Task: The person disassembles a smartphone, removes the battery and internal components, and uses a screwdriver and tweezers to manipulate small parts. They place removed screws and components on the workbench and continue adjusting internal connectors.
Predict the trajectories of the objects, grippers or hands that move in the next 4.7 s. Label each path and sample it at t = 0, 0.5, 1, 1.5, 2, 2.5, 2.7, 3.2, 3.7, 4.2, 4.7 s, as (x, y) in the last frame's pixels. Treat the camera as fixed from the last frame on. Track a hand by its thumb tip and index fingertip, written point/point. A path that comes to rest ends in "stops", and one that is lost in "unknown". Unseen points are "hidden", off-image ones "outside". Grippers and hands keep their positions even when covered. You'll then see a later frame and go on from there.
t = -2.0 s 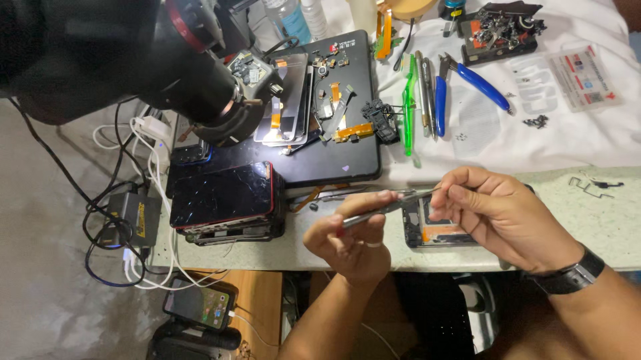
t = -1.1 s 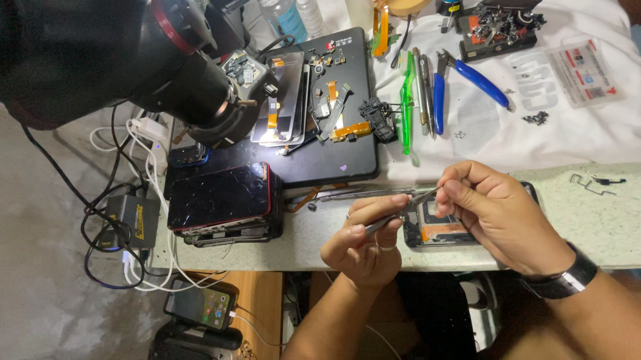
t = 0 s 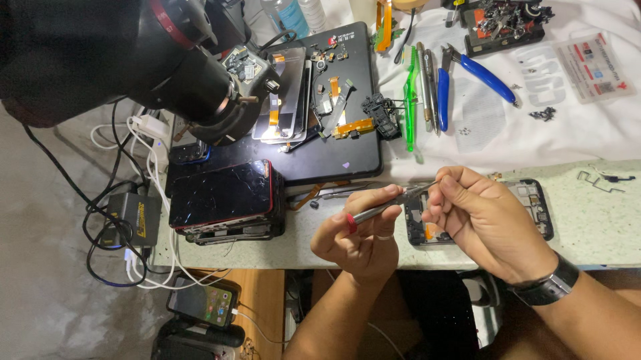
silver precision screwdriver with red cap: (383, 207) (382, 198) (380, 198) (378, 196) (375, 195) (377, 190) (378, 189) (379, 190) (379, 193) (384, 202) (393, 207)
left hand: (396, 210)/(346, 215) (401, 202)/(347, 199) (399, 203)/(343, 200) (398, 203)/(342, 197) (394, 199)/(336, 191) (394, 195)/(339, 184) (395, 193)/(341, 185) (395, 195)/(340, 185) (395, 197)/(343, 184) (401, 202)/(365, 183) (410, 206)/(386, 186)
right hand: (452, 176)/(438, 185) (452, 175)/(440, 187) (452, 178)/(440, 185) (451, 180)/(441, 182) (456, 182)/(442, 180) (449, 183)/(441, 183) (453, 181)/(443, 179) (455, 180)/(443, 178) (461, 177)/(446, 172) (439, 236)/(440, 204) (432, 247)/(425, 209)

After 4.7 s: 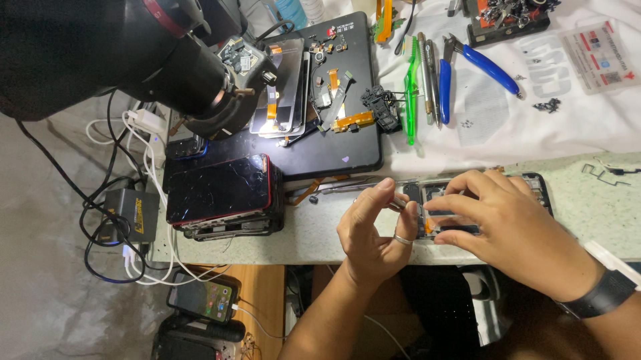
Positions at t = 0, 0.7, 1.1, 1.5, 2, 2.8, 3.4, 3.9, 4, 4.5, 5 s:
silver precision screwdriver with red cap: (395, 203) (397, 203) (396, 202) (399, 199) (392, 201) (378, 200) (376, 200) (375, 200) (366, 201) (345, 202) (347, 202)
left hand: (413, 201)/(388, 181) (414, 201)/(391, 181) (411, 201)/(387, 178) (413, 198)/(393, 173) (408, 197)/(383, 173) (393, 197)/(357, 177) (392, 198)/(354, 178) (392, 199)/(354, 177) (384, 202)/(344, 180) (353, 203)/(312, 166) (356, 203)/(316, 165)
right hand: (435, 243)/(427, 204) (434, 245)/(428, 214) (435, 245)/(429, 222) (434, 245)/(429, 222) (437, 241)/(433, 222) (417, 228)/(423, 217) (417, 219)/(424, 207) (418, 222)/(424, 207) (419, 223)/(424, 209) (427, 213)/(434, 203) (422, 219)/(428, 207)

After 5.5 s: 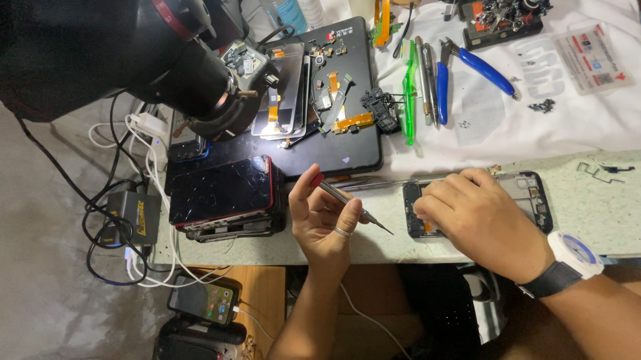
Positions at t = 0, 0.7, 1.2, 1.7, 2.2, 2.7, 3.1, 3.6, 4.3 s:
silver precision screwdriver with red cap: (348, 201) (365, 200) (371, 204) (375, 209) (375, 206) (382, 206) (386, 207) (389, 208) (415, 210)
left hand: (356, 203)/(316, 166) (384, 207)/(341, 180) (388, 210)/(347, 185) (393, 213)/(361, 189) (393, 210)/(356, 183) (398, 211)/(363, 187) (403, 213)/(371, 190) (405, 214)/(376, 191) (422, 216)/(413, 186)
right hand: (430, 222)/(425, 214) (437, 222)/(426, 212) (446, 224)/(423, 215) (434, 232)/(421, 218) (435, 230)/(425, 219) (435, 230)/(433, 220) (434, 230)/(433, 221) (433, 230)/(432, 221) (434, 248)/(427, 222)

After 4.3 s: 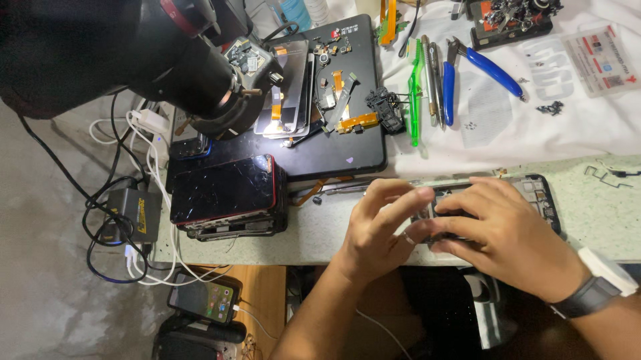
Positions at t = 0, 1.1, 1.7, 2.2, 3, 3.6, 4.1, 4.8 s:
silver precision screwdriver with red cap: (425, 212) (427, 199) (423, 196) (428, 202) (426, 200) hidden hidden hidden
left hand: (431, 218)/(424, 188) (435, 199)/(436, 176) (435, 197)/(431, 174) (431, 196)/(431, 175) (440, 200)/(433, 177) (433, 201)/(438, 182) (437, 207)/(444, 183) (441, 205)/(442, 184)
right hand: (440, 250)/(434, 224) (437, 237)/(437, 215) (436, 237)/(434, 210) (436, 238)/(438, 214) stops

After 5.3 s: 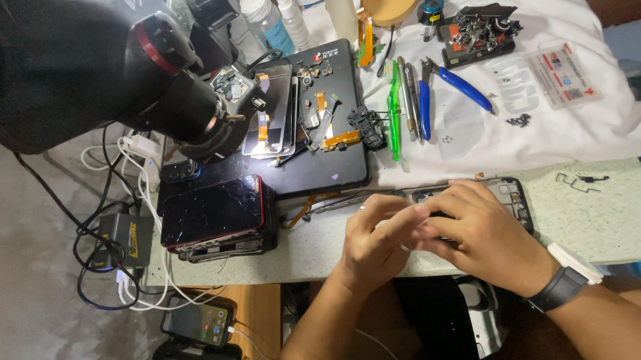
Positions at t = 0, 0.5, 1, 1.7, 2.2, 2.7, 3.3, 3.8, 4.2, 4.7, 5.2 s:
silver precision screwdriver with red cap: hidden hidden hidden hidden hidden hidden (376, 224) (384, 222) (386, 219) (385, 218) (364, 209)
left hand: (420, 222)/(419, 202) (413, 214)/(415, 196) (417, 214)/(415, 202) (411, 217)/(415, 203) (422, 220)/(416, 206) (415, 221)/(410, 209) (396, 226)/(353, 220) (405, 227)/(365, 217) (407, 224)/(370, 213) (405, 222)/(370, 211) (381, 209)/(349, 191)
right hand: (423, 247)/(424, 228) (422, 249)/(422, 229) (422, 249)/(426, 230) (423, 250)/(423, 230) (424, 248)/(423, 227) (422, 249)/(419, 227) (478, 135)/(479, 128) (456, 140)/(459, 140) (456, 139)/(461, 139) (462, 139)/(464, 136) (471, 147)/(476, 143)

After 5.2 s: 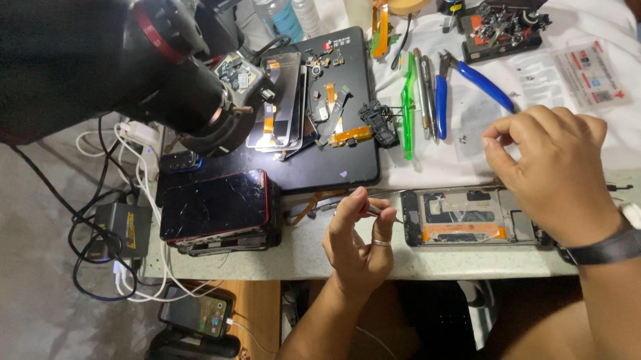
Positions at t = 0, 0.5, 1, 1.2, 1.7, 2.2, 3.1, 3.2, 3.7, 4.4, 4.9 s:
silver precision screwdriver with red cap: (375, 210) (367, 209) (370, 202) (376, 203) (370, 201) (376, 204) (387, 209) (387, 209) (388, 209) (388, 211) (398, 216)
left hand: (392, 210)/(360, 191) (381, 207)/(347, 187) (386, 202)/(355, 178) (390, 202)/(362, 178) (389, 204)/(357, 179) (395, 207)/(364, 182) (403, 209)/(377, 185) (403, 208)/(377, 184) (403, 208)/(378, 185) (402, 210)/(377, 192) (412, 209)/(398, 191)
right hand: (489, 147)/(494, 143) (426, 218)/(426, 206) (430, 226)/(432, 212) (434, 229)/(435, 216) (432, 231)/(434, 215) (432, 230)/(434, 218) (435, 235)/(439, 224) (434, 238)/(440, 226) (430, 237)/(435, 226) (444, 244)/(450, 233) (451, 241)/(457, 229)

